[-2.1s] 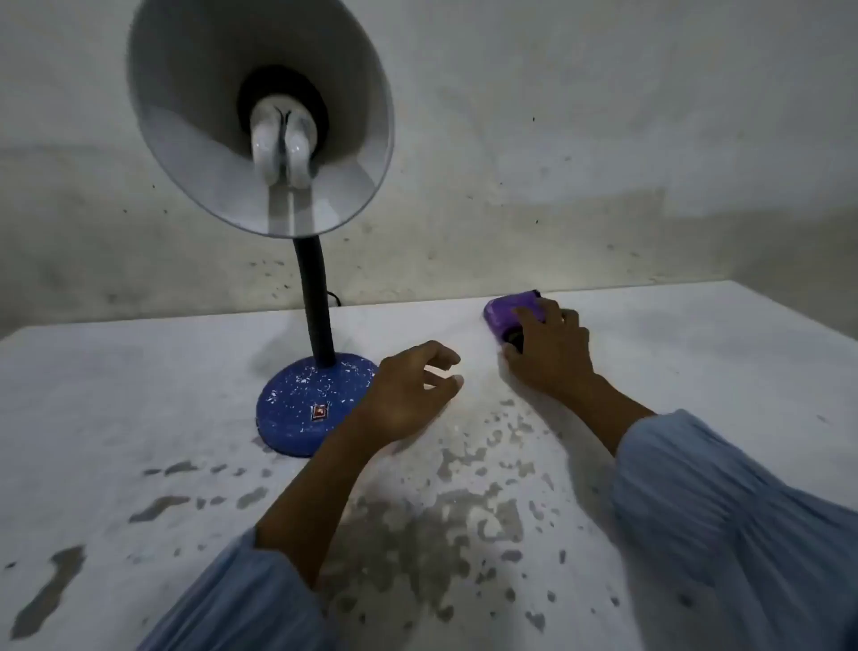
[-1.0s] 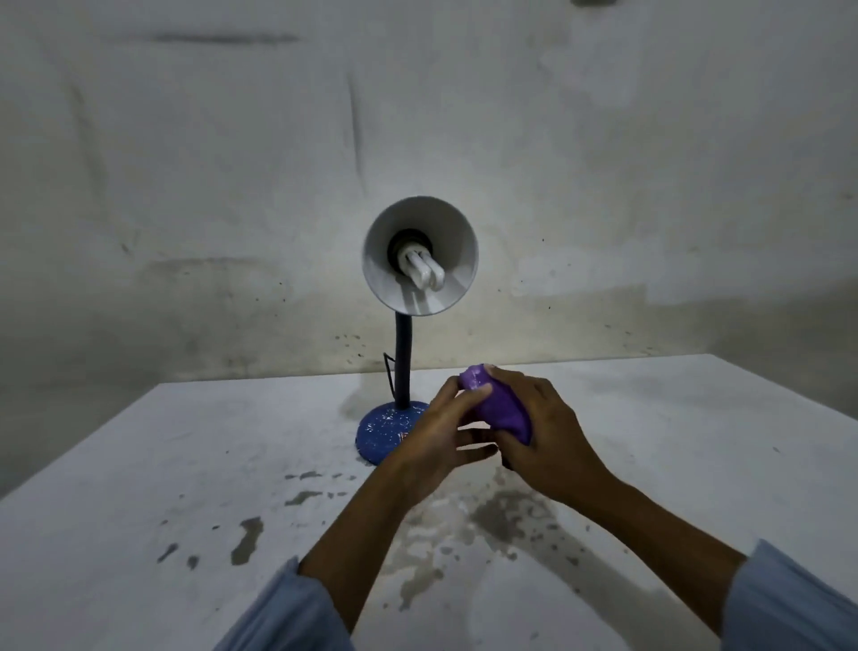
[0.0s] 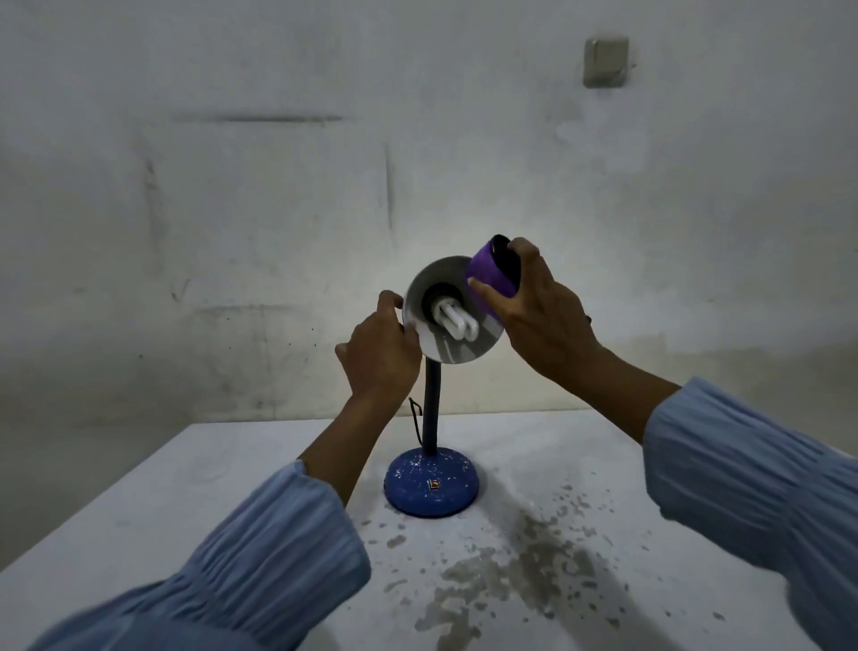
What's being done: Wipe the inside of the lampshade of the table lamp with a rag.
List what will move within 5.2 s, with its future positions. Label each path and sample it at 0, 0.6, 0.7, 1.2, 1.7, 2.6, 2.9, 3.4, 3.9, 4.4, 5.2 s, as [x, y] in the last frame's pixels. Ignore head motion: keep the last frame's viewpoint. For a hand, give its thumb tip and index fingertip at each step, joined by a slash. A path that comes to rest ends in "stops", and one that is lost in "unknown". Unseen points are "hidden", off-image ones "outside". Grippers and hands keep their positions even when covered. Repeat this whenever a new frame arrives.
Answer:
purple rag with black trim: [495, 268] [503, 293] [499, 316] [496, 341] [463, 376] [418, 343] [404, 345] [427, 386] [409, 339] [416, 295] [488, 297]
left hand: [409, 314]/[398, 301] [413, 319]/[398, 302] [414, 318]/[402, 303] [413, 317]/[403, 304] [409, 310]/[409, 307] [385, 278]/[414, 291] [378, 270]/[414, 288] [369, 275]/[403, 289] [370, 278]/[401, 290] [368, 282]/[405, 293] [406, 304]/[404, 291]
right hand: [500, 308]/[480, 267] [504, 336]/[494, 305] [500, 361]/[490, 325] [490, 373]/[497, 317] [442, 378]/[467, 339] [418, 327]/[415, 318] [394, 317]/[388, 324] [413, 373]/[442, 360] [402, 344]/[437, 314] [411, 285]/[409, 278] [493, 290]/[485, 290]

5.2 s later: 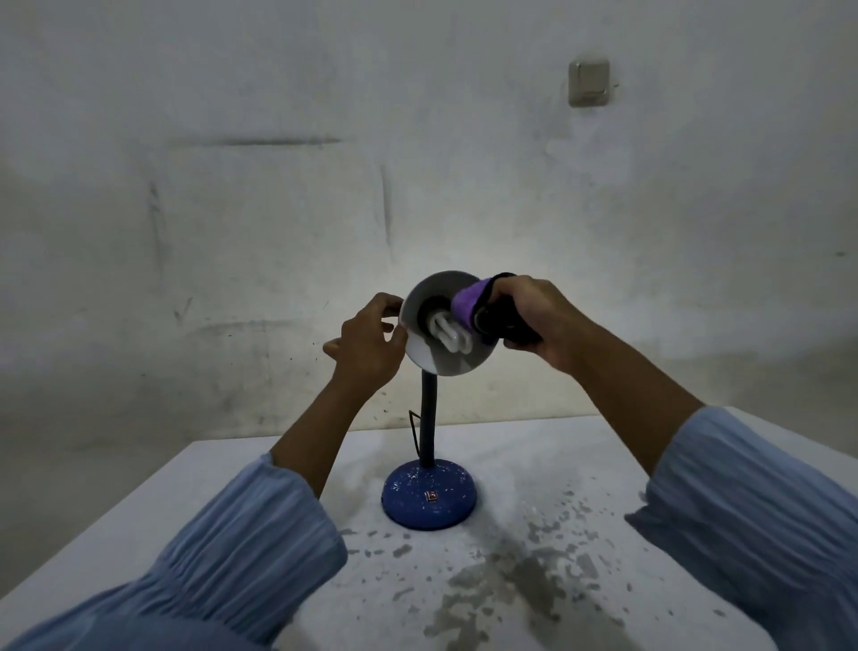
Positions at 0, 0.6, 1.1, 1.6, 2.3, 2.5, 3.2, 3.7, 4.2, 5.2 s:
purple rag with black trim: [485, 307] [433, 320] [432, 321] [434, 324] [445, 335] [450, 340] [501, 342] [450, 299] [471, 369] [454, 429]
left hand: [407, 316]/[404, 305] [399, 324]/[404, 310] [379, 327]/[406, 305] [383, 324]/[417, 303] [422, 327]/[428, 303] [423, 326]/[423, 304] [401, 324]/[402, 304] [398, 321]/[391, 304] [392, 328]/[393, 305] [385, 336]/[363, 303]
right hand: [490, 301]/[482, 302] [448, 301]/[425, 285] [452, 307]/[427, 296] [441, 318]/[426, 303] [463, 392]/[442, 354] [468, 386]/[446, 362] [516, 352]/[506, 351] [477, 334]/[463, 304] [469, 343]/[469, 347] [474, 413]/[453, 414]

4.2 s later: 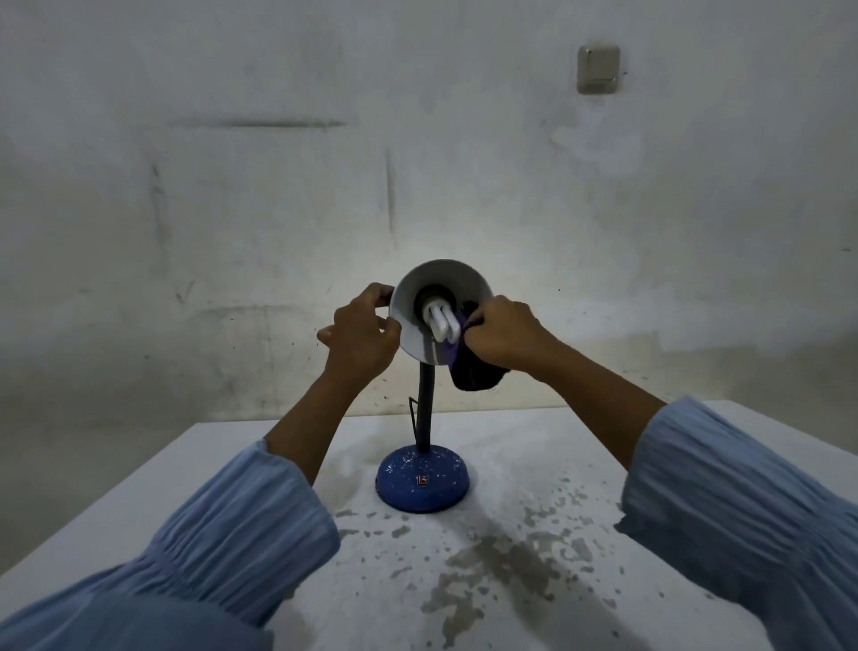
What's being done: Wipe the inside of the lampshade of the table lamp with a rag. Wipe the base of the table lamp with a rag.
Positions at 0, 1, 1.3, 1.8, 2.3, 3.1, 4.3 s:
purple rag with black trim: [472, 356] [454, 414] [452, 459] [456, 500] [467, 495] [432, 480] [492, 471]
left hand: [394, 314]/[395, 290] [387, 321]/[366, 288] [426, 443]/[425, 436] [456, 494]/[438, 451] [442, 481]/[431, 473] [421, 458]/[420, 448] [460, 505]/[398, 431]
right hand: [471, 330]/[471, 334] [474, 398]/[454, 399] [456, 461]/[463, 444] [457, 471]/[462, 451] [490, 444]/[497, 425] [418, 525]/[422, 473] [494, 460]/[488, 458]

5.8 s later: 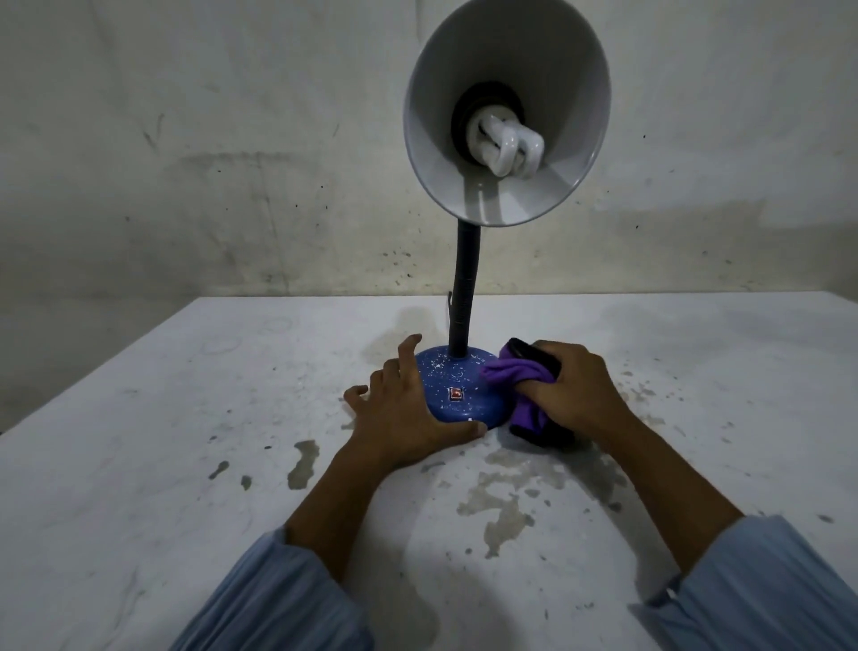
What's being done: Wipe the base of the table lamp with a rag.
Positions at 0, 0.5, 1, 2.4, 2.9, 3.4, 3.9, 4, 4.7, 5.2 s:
purple rag with black trim: [527, 389] [508, 394] [511, 390] [543, 397] [503, 425] [530, 408] [528, 396] [542, 392] [527, 366] [504, 359]
left hand: [487, 425]/[420, 333] [485, 430]/[422, 336] [474, 429]/[421, 334] [459, 411]/[418, 338] [415, 374]/[412, 345] [430, 383]/[417, 345] [471, 418]/[422, 345] stops
right hand: [511, 377]/[514, 367] [484, 391]/[475, 368] [501, 387]/[491, 363] [531, 381]/[537, 393] [481, 417]/[483, 404] [510, 401]/[512, 396] [543, 387]/[513, 376] [560, 381]/[535, 361] [537, 353]/[505, 341] [517, 351]/[489, 332]

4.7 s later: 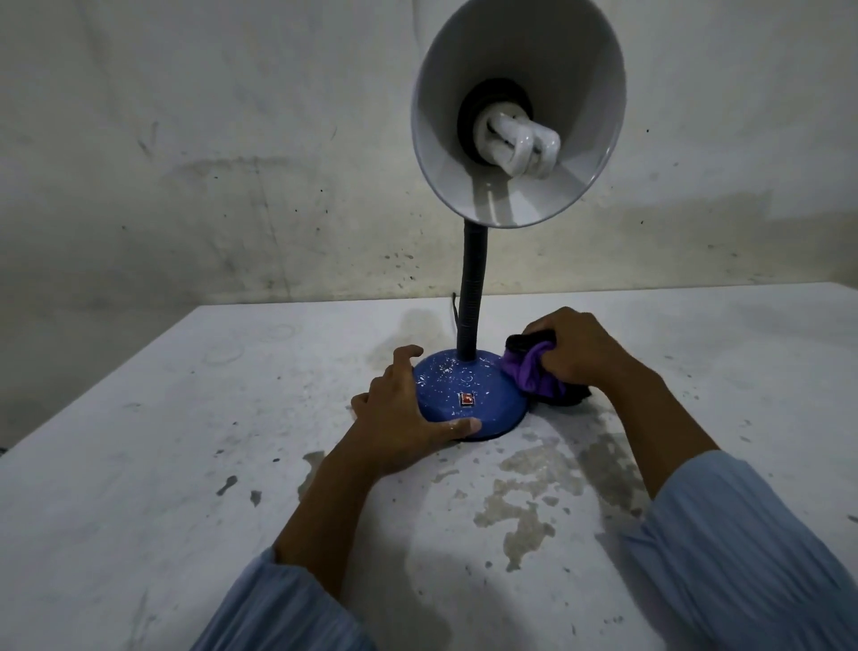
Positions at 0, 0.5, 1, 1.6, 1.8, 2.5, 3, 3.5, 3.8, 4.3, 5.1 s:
purple rag with black trim: [538, 368] [514, 361] [503, 358] [522, 368] [506, 391] [509, 412] [521, 390] [517, 355] [515, 366] [504, 406] [515, 395]
right hand: [547, 354]/[514, 343] [526, 353]/[497, 334] [518, 356]/[486, 337] [542, 358]/[525, 353] [526, 386]/[489, 367] [518, 403]/[485, 405] [539, 388]/[503, 365] [531, 349]/[511, 336] [534, 358]/[519, 357] [524, 395]/[485, 379] [527, 389]/[492, 387]

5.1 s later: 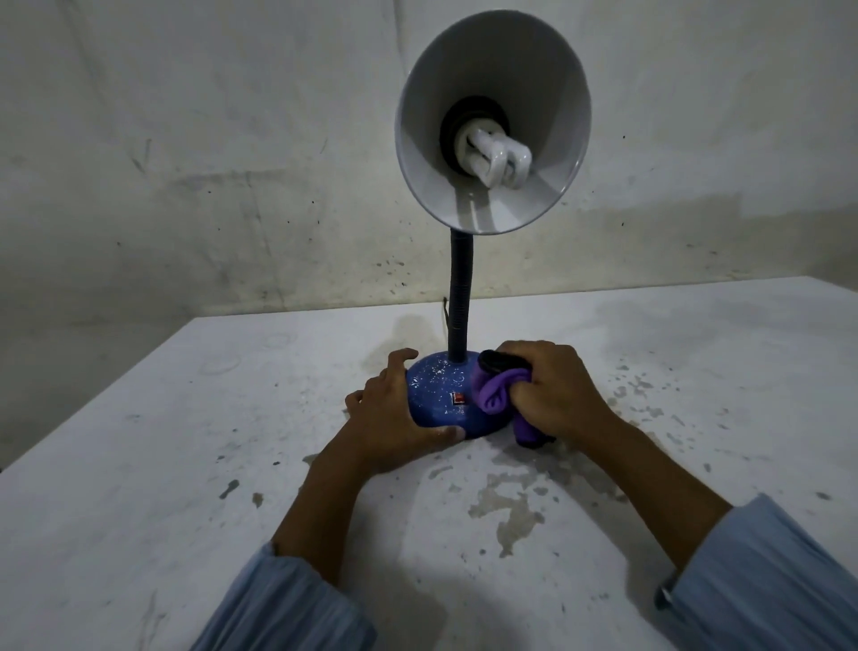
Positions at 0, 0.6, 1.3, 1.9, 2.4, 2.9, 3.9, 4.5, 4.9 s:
purple rag with black trim: [504, 392] [522, 408] [536, 384] [516, 404] [513, 411] [507, 359] [452, 378] [439, 379] [448, 393]
left hand: [467, 432]/[419, 353] [466, 435]/[422, 353] [466, 437]/[424, 355] [469, 437]/[430, 356] [469, 429]/[428, 354] [502, 358]/[493, 359] [449, 327]/[467, 331] [453, 398]/[449, 362] [464, 425]/[470, 393]
right hand: [515, 386]/[482, 385] [527, 395]/[508, 394] [548, 380]/[533, 374] [523, 398]/[502, 392] [523, 401]/[494, 405] [511, 315]/[489, 319] [476, 336]/[489, 340] [511, 356]/[506, 356] [509, 360]/[502, 358]

